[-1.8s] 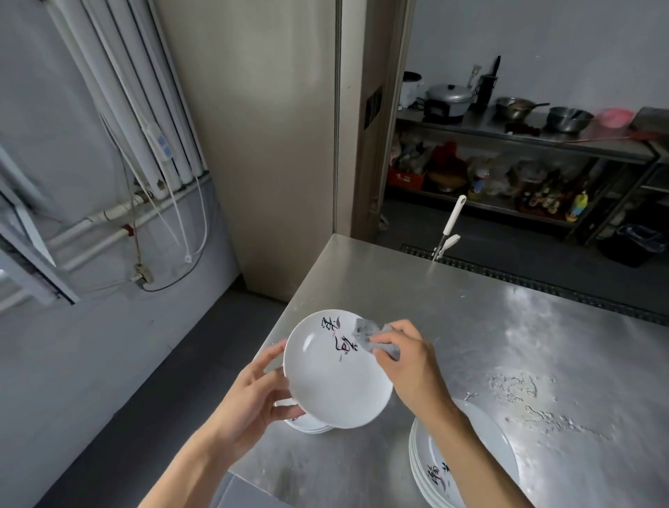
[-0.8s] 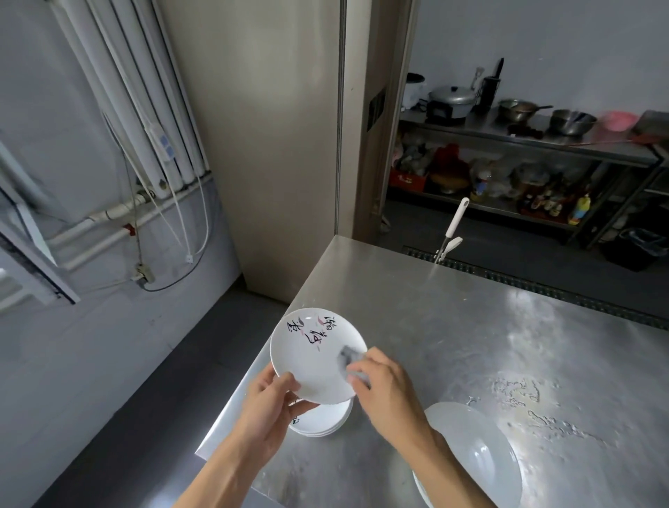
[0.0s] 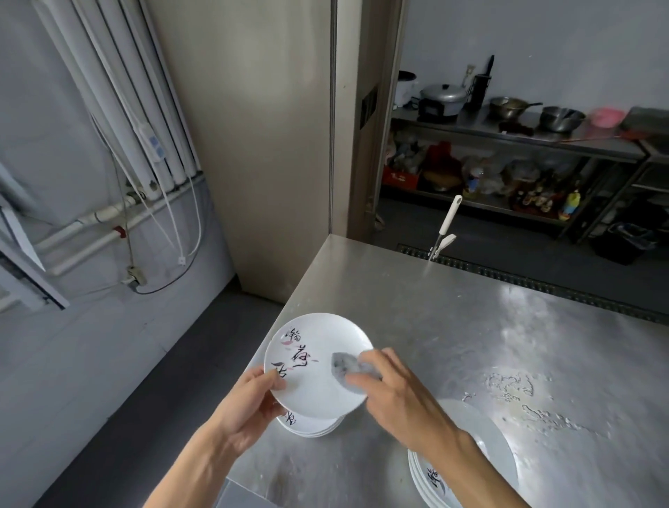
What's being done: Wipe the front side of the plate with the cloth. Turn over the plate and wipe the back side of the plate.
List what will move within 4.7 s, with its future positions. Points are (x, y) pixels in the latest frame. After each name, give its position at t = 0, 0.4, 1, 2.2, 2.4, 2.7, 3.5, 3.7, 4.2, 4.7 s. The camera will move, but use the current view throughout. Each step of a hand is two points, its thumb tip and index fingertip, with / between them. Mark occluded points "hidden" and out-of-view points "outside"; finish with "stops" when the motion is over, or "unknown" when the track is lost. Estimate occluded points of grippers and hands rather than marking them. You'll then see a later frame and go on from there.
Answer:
white plate with black calligraphy: (319, 366) (311, 349) (312, 353) (314, 360) (324, 370) (338, 380) (343, 388) (339, 385) (325, 370) (331, 368)
gray cloth: (350, 370) (342, 362) (331, 376) (324, 388) (354, 416) (388, 408) (338, 357) (358, 372) (378, 380) (389, 368)
left hand: (285, 392)/(300, 380) (287, 388)/(297, 357) (292, 387)/(302, 358) (311, 397)/(317, 365) (304, 366)/(310, 370) (303, 381)/(308, 369) (326, 385)/(327, 374) (320, 389)/(317, 377) (309, 391)/(310, 361) (327, 405)/(309, 347)
right hand: (379, 388)/(345, 378) (359, 392)/(339, 366) (359, 381)/(339, 384) (340, 402)/(332, 397) (348, 383)/(351, 388) (380, 370)/(383, 386) (337, 383)/(325, 358) (359, 383)/(347, 362) (375, 376)/(367, 354) (382, 351)/(376, 342)

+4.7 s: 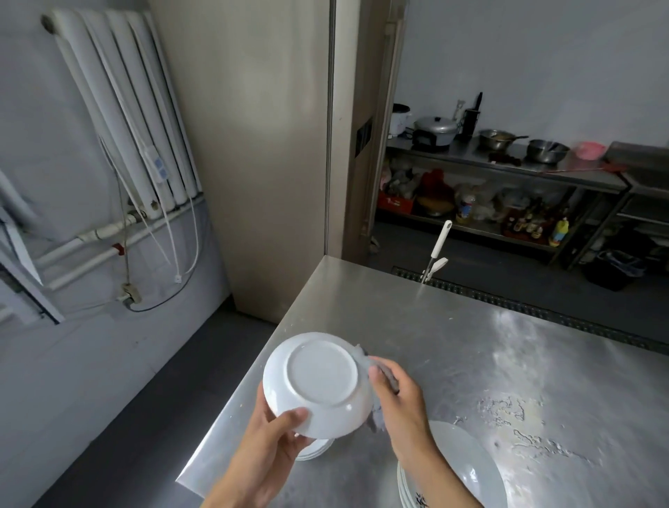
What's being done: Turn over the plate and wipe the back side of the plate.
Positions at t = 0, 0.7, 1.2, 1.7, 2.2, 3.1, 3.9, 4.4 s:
white plate with black calligraphy: (319, 384) (317, 402) (314, 398) (334, 403) (307, 376) (315, 385) (308, 370) (303, 375)
gray cloth: (375, 385) (366, 377) (374, 412) (391, 368) (369, 374) (366, 361) (344, 362) (358, 364)
left hand: (314, 420)/(298, 364) (284, 391)/(301, 382) (291, 399)/(299, 380) (304, 414)/(311, 391) (285, 397)/(290, 372) (284, 395)/(298, 381) (299, 396)/(303, 369) (289, 404)/(296, 379)
right hand: (369, 368)/(364, 360) (367, 384)/(360, 372) (366, 389)/(359, 381) (379, 371)/(385, 356) (364, 390)/(352, 372) (365, 364)/(359, 350) (348, 381)/(336, 368) (362, 378)/(352, 364)

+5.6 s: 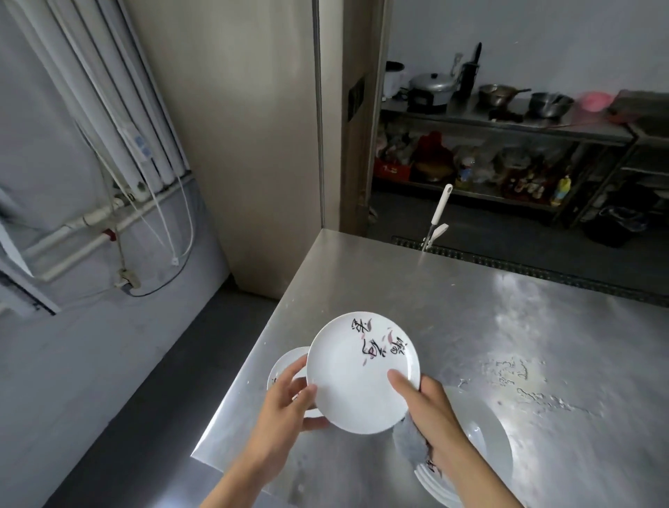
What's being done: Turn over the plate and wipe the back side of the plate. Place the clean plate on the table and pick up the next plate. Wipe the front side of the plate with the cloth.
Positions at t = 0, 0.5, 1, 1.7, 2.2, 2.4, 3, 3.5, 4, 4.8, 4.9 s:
white plate with black calligraphy: (363, 372) (420, 417) (450, 432) (465, 438) stops
white plate with black calligraphy: (292, 374) (292, 374) (292, 374) (292, 374) (292, 374) (292, 374) (304, 381) (309, 378) (325, 396) (313, 398) (312, 395)
gray cloth: (410, 440) (488, 459) (519, 500) (453, 425) (332, 392) (318, 396) (317, 398) (323, 395) (330, 382) (337, 379) (336, 378)
left hand: (311, 382)/(313, 355) (379, 424)/(387, 396) (403, 433)/(419, 405) (386, 440)/(380, 415) (274, 418)/(265, 400) (272, 414)/(283, 398) (277, 386)/(277, 378) (276, 384)/(279, 379) (297, 410)/(301, 381) (282, 423)/(288, 378) (283, 420)/(288, 375)
right hand: (389, 375)/(382, 377) (468, 420)/(465, 426) (500, 444)/(492, 425) (436, 397)/(434, 391) (340, 409)/(331, 394) (331, 401)/(318, 392) (330, 403)/(314, 389) (336, 401)/(321, 391) (323, 378)/(329, 356) (336, 381)/(323, 363) (340, 382)/(327, 373)

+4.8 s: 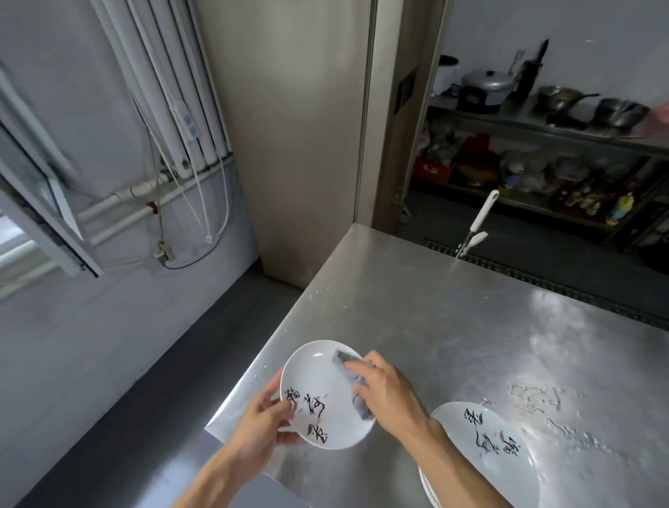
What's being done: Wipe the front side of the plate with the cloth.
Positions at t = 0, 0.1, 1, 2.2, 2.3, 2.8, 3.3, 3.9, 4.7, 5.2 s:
white plate with black calligraphy: (328, 395) (327, 391) (356, 399) (329, 360) (333, 369) (333, 371) (338, 382) (340, 358) (351, 369) (352, 355)
gray cloth: (354, 379) (354, 378) (373, 359) (360, 352) (360, 360) (353, 385) (370, 376) (358, 375) (376, 371) (377, 367)
left hand: (295, 414)/(306, 371) (297, 412)/(305, 368) (316, 404)/(331, 370) (305, 396)/(317, 359) (313, 405)/(316, 353) (299, 394)/(315, 356) (312, 421)/(321, 358) (320, 391)/(329, 361) (315, 387)/(331, 361) (339, 395)/(332, 344)
right hand: (353, 381)/(342, 361) (358, 383)/(345, 372) (372, 361)/(363, 338) (374, 361)/(362, 356) (375, 367)/(359, 363) (368, 385)/(355, 379) (382, 379)/(371, 372) (368, 371)/(359, 366) (388, 372)/(378, 367) (387, 372)/(375, 363)

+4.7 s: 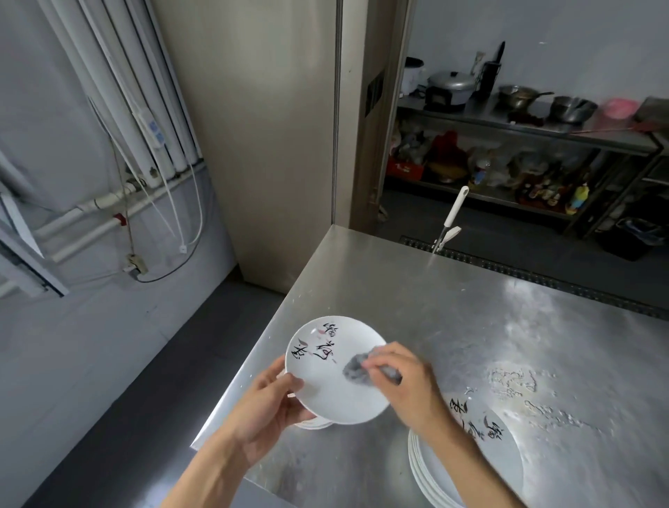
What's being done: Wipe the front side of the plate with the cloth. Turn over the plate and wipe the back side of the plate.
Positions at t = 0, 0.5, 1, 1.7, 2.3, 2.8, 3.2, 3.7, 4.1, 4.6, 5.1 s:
white plate with black calligraphy: (339, 370) (338, 356) (331, 370) (337, 380) (343, 397) (332, 393) (326, 400) (312, 381) (306, 365) (321, 395) (327, 371)
gray cloth: (363, 370) (363, 365) (348, 384) (385, 391) (385, 345) (343, 373) (336, 393) (343, 366) (371, 367) (373, 359) (379, 358)
left hand: (304, 391)/(317, 364) (327, 397)/(318, 346) (301, 392)/(317, 376) (311, 365)/(296, 341) (319, 409)/(323, 378) (318, 400)/(321, 373) (313, 404)/(314, 374) (291, 392)/(292, 360) (286, 388)/(288, 358) (293, 395)/(304, 379) (314, 387)/(310, 356)
right hand: (374, 369)/(365, 365) (373, 369)/(361, 362) (366, 383)/(350, 379) (352, 387)/(355, 383) (388, 368)/(381, 348) (350, 399)/(339, 377) (371, 410)/(338, 377) (378, 402)/(345, 363) (374, 376)/(362, 351) (375, 381)/(369, 353) (374, 364)/(378, 348)

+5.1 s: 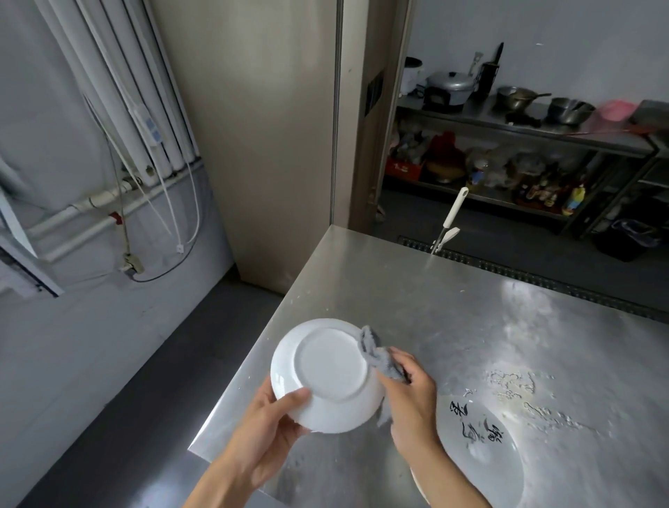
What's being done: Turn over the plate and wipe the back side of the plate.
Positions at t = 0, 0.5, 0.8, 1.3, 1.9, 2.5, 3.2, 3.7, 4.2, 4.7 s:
white plate with black calligraphy: (327, 375) (349, 380) (337, 363) (317, 372) (320, 367) (329, 376) (334, 389) (338, 377) (338, 372) (339, 386)
gray cloth: (379, 361) (397, 353) (383, 360) (370, 373) (331, 392) (362, 382) (353, 417) (358, 391) (356, 391) (371, 391)
left hand: (314, 391)/(310, 359) (321, 391)/(324, 357) (315, 386)/(313, 359) (286, 374)/(301, 358) (290, 376)/(312, 360) (297, 365)/(310, 359) (297, 347)/(322, 352) (304, 366)/(318, 363) (307, 371)/(320, 365) (318, 366)/(331, 370)
right hand: (374, 367)/(379, 351) (394, 365)/(396, 349) (377, 376)/(377, 363) (375, 388)/(365, 364) (329, 411)/(330, 377) (373, 379)/(362, 371) (357, 402)/(359, 401) (364, 387)/(362, 378) (349, 400)/(353, 378) (363, 405)/(370, 382)

